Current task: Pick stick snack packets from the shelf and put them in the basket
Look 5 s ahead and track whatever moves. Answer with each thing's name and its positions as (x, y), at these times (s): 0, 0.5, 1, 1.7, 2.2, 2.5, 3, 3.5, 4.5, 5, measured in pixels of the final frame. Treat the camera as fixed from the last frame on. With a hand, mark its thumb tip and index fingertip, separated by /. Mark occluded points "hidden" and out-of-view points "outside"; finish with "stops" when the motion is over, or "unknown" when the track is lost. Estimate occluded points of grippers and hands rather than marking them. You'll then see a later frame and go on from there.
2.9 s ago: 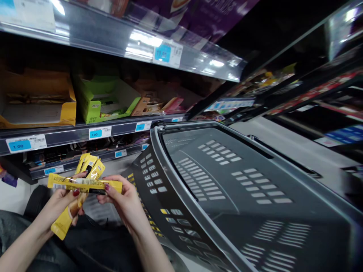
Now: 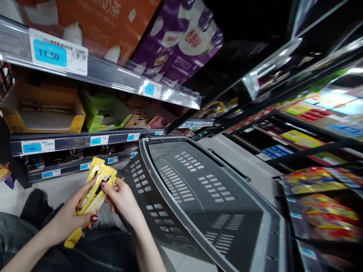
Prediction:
yellow stick snack packet: (100, 196) (105, 213) (106, 197) (101, 201) (104, 191) (102, 189) (108, 197) (109, 205) (171, 205) hidden
yellow stick snack packet: (85, 199) (87, 196) (83, 207) (82, 189) (75, 189) (74, 189) (76, 187) (79, 188) (87, 211) (87, 203)
left hand: (99, 213)/(95, 180) (92, 195)/(97, 199) (72, 184)/(89, 203) (82, 198)/(77, 197) (86, 188)/(79, 194) (84, 185)/(80, 191) (85, 203)/(83, 196) (86, 216)/(79, 207) (97, 203)/(98, 205) (95, 201)/(90, 186)
right hand: (102, 185)/(106, 190) (125, 196)/(122, 197) (131, 198)/(129, 193) (122, 199)/(124, 202) (123, 185)/(119, 185) (121, 185)/(119, 184) (132, 196)/(131, 194) (137, 207)/(136, 210) (153, 207)/(153, 196) unknown

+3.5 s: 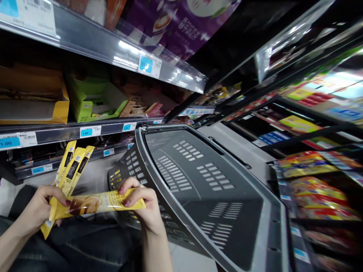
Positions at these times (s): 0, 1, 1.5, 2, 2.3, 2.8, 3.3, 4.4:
yellow stick snack packet: (96, 202) (165, 203) hidden hidden hidden hidden hidden hidden
yellow stick snack packet: hidden hidden hidden (79, 199) (87, 200) (89, 202) (97, 185) (93, 206)
yellow stick snack packet: (64, 185) (76, 208) (75, 200) (77, 199) (84, 204) (84, 204) (61, 181) (59, 177)
left hand: (71, 215)/(64, 206) (86, 199)/(89, 201) (83, 198)/(81, 180) (83, 198)/(86, 183) (86, 210)/(91, 191) (87, 217)/(92, 184) (74, 187)/(73, 189) (67, 205)/(70, 202)
right hand: (127, 203)/(127, 207) (143, 206)/(144, 192) unknown

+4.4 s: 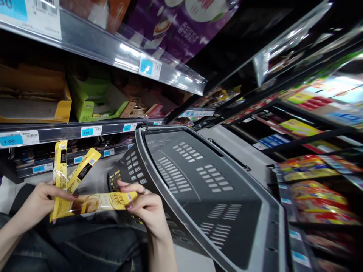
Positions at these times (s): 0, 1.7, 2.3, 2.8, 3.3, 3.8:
yellow stick snack packet: (94, 203) (186, 190) hidden hidden hidden hidden
yellow stick snack packet: (78, 175) (77, 190) (83, 195) (96, 201) (94, 191) (101, 197)
yellow stick snack packet: (60, 175) (76, 190) (80, 194) (85, 187) (65, 181) (69, 174)
left hand: (68, 203)/(71, 200) (79, 190)/(83, 182) (85, 198)/(88, 201) (86, 213)/(87, 215) (75, 182)/(77, 178) (74, 203)/(74, 197)
right hand: (127, 205)/(131, 211) (202, 163)/(202, 163) unknown

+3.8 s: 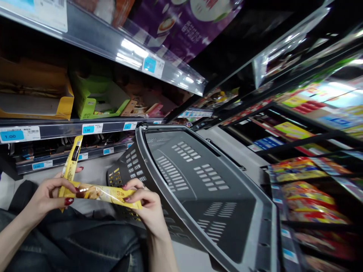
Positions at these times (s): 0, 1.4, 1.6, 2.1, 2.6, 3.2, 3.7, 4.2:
yellow stick snack packet: (70, 170) (74, 189) (74, 189) (74, 189) (85, 194) (88, 199) (88, 185) (90, 187)
left hand: (75, 199)/(75, 193) (78, 183)/(78, 197) (77, 183)/(78, 195) (80, 186)/(81, 194) (86, 200)/(91, 190) (85, 204)/(89, 213) (75, 182)/(75, 179) (68, 188)/(67, 188)

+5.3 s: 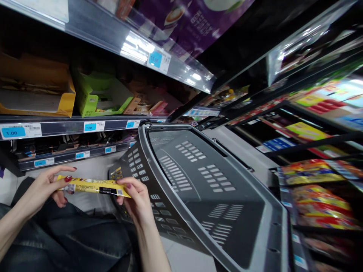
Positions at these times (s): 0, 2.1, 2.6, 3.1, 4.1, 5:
yellow stick snack packet: hidden hidden hidden hidden (83, 196) (91, 187)
left hand: (72, 177)/(74, 170) (23, 208)/(35, 184) unknown

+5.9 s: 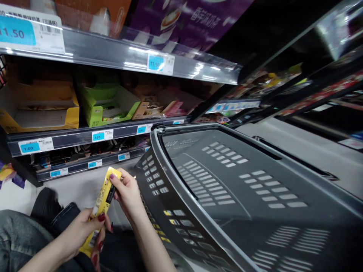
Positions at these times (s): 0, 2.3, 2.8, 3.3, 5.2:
left hand: (108, 212)/(109, 226) (100, 210)/(104, 211) unknown

